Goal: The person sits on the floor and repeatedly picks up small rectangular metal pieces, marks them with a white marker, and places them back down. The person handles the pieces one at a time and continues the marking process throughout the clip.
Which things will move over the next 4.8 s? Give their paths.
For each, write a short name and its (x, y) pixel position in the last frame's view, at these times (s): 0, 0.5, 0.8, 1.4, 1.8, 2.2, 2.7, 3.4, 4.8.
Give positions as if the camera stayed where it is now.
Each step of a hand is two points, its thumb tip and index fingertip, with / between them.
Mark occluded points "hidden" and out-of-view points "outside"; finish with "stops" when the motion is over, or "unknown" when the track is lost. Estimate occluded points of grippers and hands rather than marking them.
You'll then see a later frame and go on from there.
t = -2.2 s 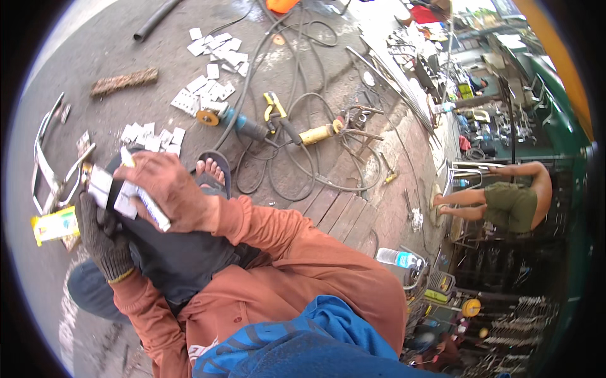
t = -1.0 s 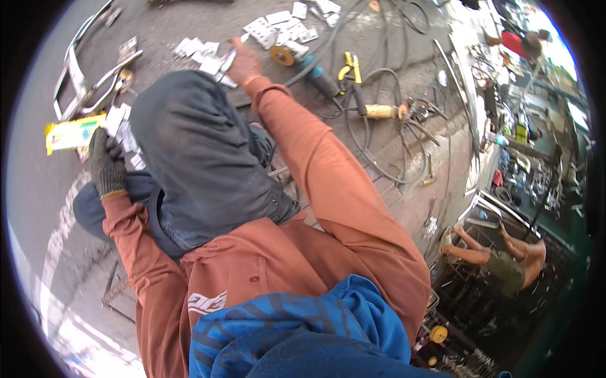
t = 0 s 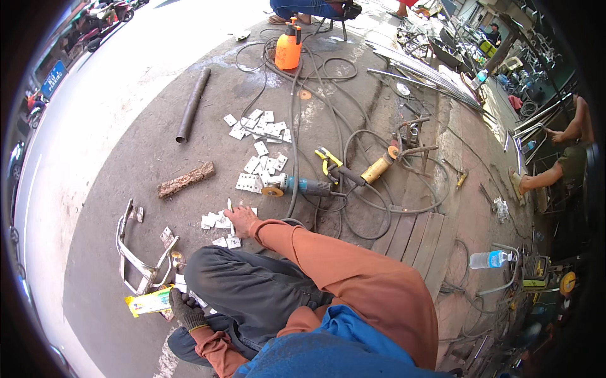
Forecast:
white marker pen: (230, 214) (206, 263) (216, 273) (222, 223) (228, 223) (267, 210) (271, 250) (259, 270) (250, 275)
metal template plate with black line: (180, 283) (169, 278) (145, 268) (150, 252) (168, 254) (191, 265) (201, 270) (203, 274) (203, 276)
small rectangular metal plate: hidden (202, 276) (214, 287) (220, 287) stops
left hand: (173, 289)/(173, 289) (162, 282)/(165, 283) (141, 278)/(143, 272) (143, 264)/(143, 256) (160, 267)/(156, 256) (177, 275)/(175, 268) (183, 274)/(185, 273) stops
right hand: (238, 231)/(228, 215) (221, 278)/(196, 267) (232, 285)/(206, 281) (214, 228)/(211, 208) (218, 224)/(216, 209) (261, 207)/(246, 197) (265, 252)/(243, 234) (250, 277)/(236, 266) (242, 281)/(226, 273)

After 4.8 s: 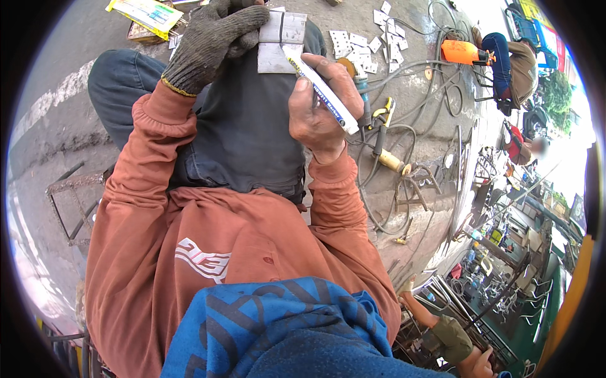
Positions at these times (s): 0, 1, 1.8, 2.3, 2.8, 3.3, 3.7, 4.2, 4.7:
white marker pen: (322, 90) (275, 64) (301, 44) (307, 40) (303, 47) (312, 40) (338, 20) (294, 50) (309, 64)
metal template plate with black line: (282, 27) (221, 2) (189, 8) (186, 15) (185, 18) (187, 18) (192, 16) (202, 19) (207, 14)
small metal plate with curved mark: hidden hidden hidden hidden hidden hidden (312, 10) (280, 46) (283, 46)
left hand: (276, 6)/(268, 4) outside (176, 4)/(175, 5) (176, 11)/(175, 12) (174, 13)/(173, 15) (177, 12)/(175, 14) (181, 10)/(179, 12) (189, 13)/(187, 13) (193, 13)/(192, 13)
right hand: (303, 82)/(308, 58) (256, 83)/(276, 36) (275, 49)/(282, 41) (287, 53)/(299, 39) (282, 60)/(294, 45) (297, 40)/(308, 35) (318, 11)/(330, 1) (280, 65)/(276, 34) (285, 74)/(290, 46)

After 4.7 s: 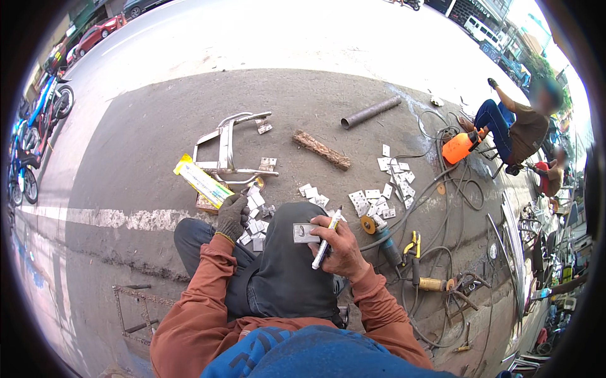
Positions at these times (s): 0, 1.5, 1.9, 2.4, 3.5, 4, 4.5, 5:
white marker pen: (327, 239) (350, 213) (342, 216) (370, 228) (323, 253) (349, 246) (327, 245) (346, 250)
metal template plate with black line: (255, 198) (281, 198) (282, 199) (296, 213) (276, 200) (295, 211) (301, 209) (295, 213)
left hand: (245, 196)/(243, 196) (269, 192)/(273, 187) (269, 191)/(271, 187) (280, 203)/(280, 199) (262, 194)/(261, 197) (282, 199)/(282, 200) (289, 196)/(288, 197) (279, 202)/(278, 203)
right hand: (314, 248)/(311, 231) (346, 202)/(341, 193) (332, 208)/(320, 209) (381, 222)/(358, 204) (313, 248)/(307, 242) (336, 238)/(339, 231) (303, 245)/(320, 228) (335, 237)/(343, 221)

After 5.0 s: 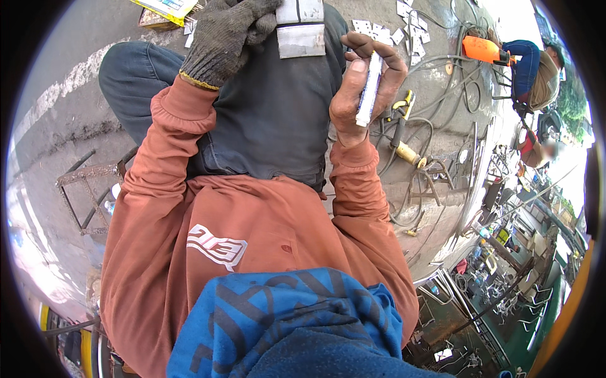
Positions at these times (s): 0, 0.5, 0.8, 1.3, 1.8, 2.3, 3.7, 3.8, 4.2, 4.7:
white marker pen: (370, 85) (398, 81) (369, 83) (359, 69) (357, 69) (390, 76) (305, 15) (307, 13) outside (419, 30)
metal template plate with black line: (299, 10) (302, 11) (303, 12) (303, 12) (303, 12) (300, 10) (130, 2) (135, 4) outside outside
left hand: outside outside outside outside outside outside (112, 9)/(110, 7) (119, 6)/(116, 6) outside outside
right hand: (357, 61)/(377, 43) (400, 75)/(400, 44) (346, 69)/(356, 46) (334, 57)/(336, 37) (334, 53)/(333, 34) (353, 52)/(361, 24) (300, 24)/(311, 7) (299, 24)/(311, 7) outside (371, 10)/outside

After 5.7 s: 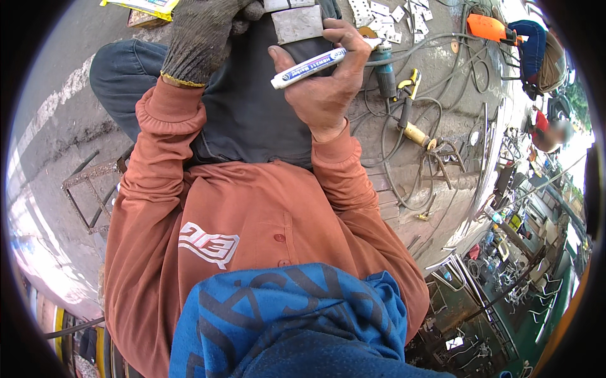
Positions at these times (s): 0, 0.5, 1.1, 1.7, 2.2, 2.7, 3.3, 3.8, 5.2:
white marker pen: (322, 62) (360, 79) (342, 67) (339, 61) (351, 80) (303, 48) (290, 17) (324, 11) (268, 35)
metal template plate with black line: (288, 4) (286, 8) outside outside outside outside outside outside outside
small rectangular metal plate: (297, 25) (295, 25) (295, 25) (295, 25) (295, 25) (284, 28) hidden hidden hidden
right hand: (275, 53)/(337, 31) (336, 63)/(356, 36) (319, 47)/(330, 27) (315, 42)/(323, 21) (325, 60)/(332, 41) (296, 31)/(298, 11) (283, 18)/(287, 13) (324, 12)/outside (250, 32)/(267, 11)

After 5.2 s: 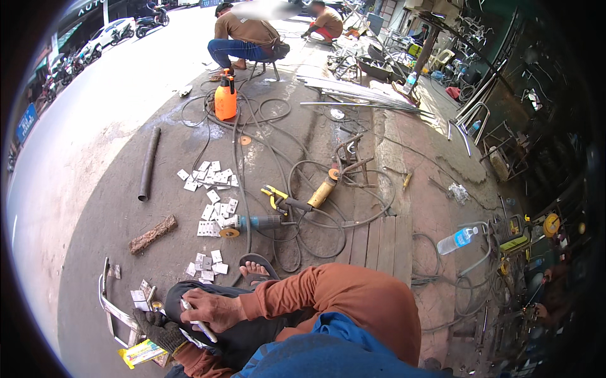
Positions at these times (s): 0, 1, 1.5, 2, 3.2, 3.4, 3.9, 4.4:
white marker pen: (198, 320) (237, 264) (225, 276) (224, 291) (218, 297) (218, 296) (229, 292) (231, 278)
metal template plate with black line: (140, 301) (175, 298) (180, 305) hidden (181, 307) (181, 308) (184, 307) hidden
small rectangular metal plate: hidden (198, 311) (198, 311) (198, 311) (198, 311) (198, 311) (198, 311) (203, 296)
left hand: (136, 308)/(139, 306) (164, 310)/(162, 308) (169, 315)/(172, 318) unknown
right hand: (194, 326)/(183, 318) (225, 265)/(214, 251) (216, 279)/(205, 271) (217, 299)/(204, 292) (210, 301)/(197, 298) (211, 301)/(196, 298) (219, 298)/(211, 294) (211, 284)/(197, 275)

